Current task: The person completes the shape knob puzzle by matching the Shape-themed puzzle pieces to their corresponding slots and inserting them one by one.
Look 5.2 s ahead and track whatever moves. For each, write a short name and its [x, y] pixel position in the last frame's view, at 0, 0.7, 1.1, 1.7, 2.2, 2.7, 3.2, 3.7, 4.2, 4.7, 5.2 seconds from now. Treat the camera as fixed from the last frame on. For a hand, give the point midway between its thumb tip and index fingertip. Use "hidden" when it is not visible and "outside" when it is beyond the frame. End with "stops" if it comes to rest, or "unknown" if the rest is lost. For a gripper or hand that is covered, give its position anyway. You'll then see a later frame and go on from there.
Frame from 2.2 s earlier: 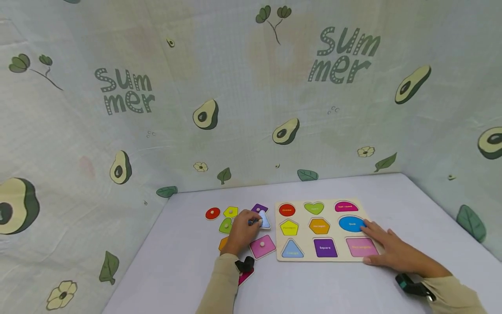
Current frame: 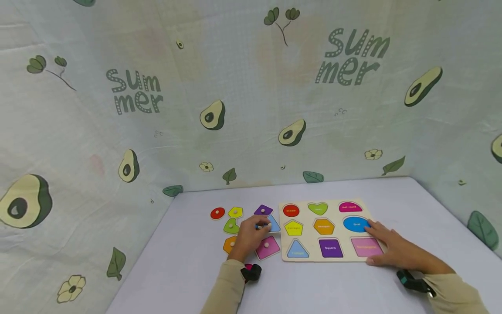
light blue triangle puzzle piece: [271, 225] [279, 232] [283, 235] [290, 242] [294, 246] [297, 247] stops
left hand: [273, 227] [280, 235] [284, 238] [292, 245] [296, 249] [299, 252] stops

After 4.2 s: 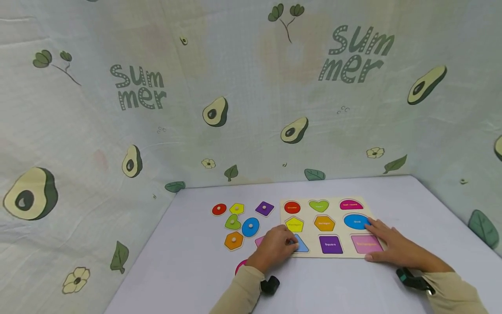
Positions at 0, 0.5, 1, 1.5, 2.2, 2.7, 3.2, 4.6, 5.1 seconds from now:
left hand: [301, 250] [302, 250] [303, 250] [303, 248] [281, 228] [267, 216] [264, 210] [267, 211] [269, 210]

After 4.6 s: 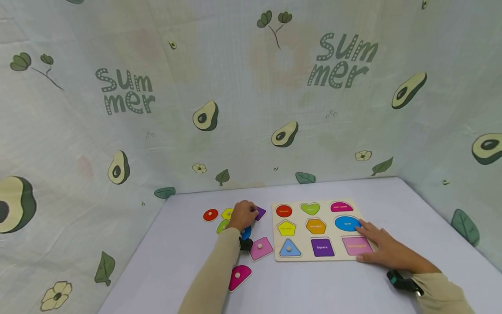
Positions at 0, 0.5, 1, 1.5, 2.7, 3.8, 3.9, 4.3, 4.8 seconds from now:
purple square puzzle piece: [258, 213] [261, 215] [267, 220] [267, 218] [286, 224] [317, 239] [318, 239] [322, 243] [324, 245]
left hand: [258, 215] [261, 214] [268, 220] [268, 219] [288, 226] [321, 241] [322, 240] [325, 245] [329, 247]

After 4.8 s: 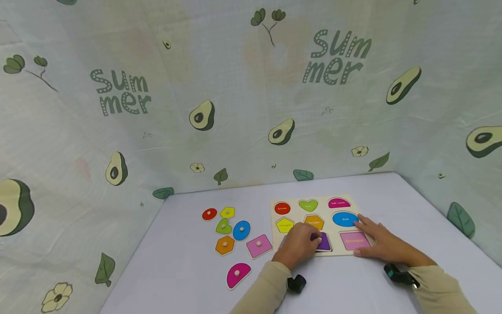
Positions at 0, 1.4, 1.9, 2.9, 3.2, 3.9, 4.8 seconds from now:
left hand: [326, 243] [329, 243] [328, 243] [328, 243] [329, 245] [327, 244] [275, 227]

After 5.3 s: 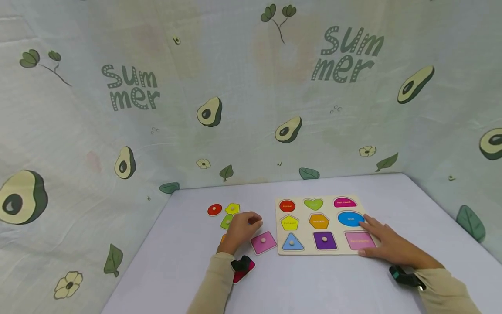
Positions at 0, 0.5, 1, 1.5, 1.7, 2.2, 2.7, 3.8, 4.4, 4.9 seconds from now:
pink rectangle puzzle piece: [264, 242] [264, 242] [265, 243] [265, 243] [265, 244] [264, 244] [263, 241] [262, 232] [263, 229] [273, 230]
left hand: [263, 225] [265, 240] [266, 245] [266, 247] [266, 247] [266, 246] [266, 244] [266, 232] [266, 230] [276, 231]

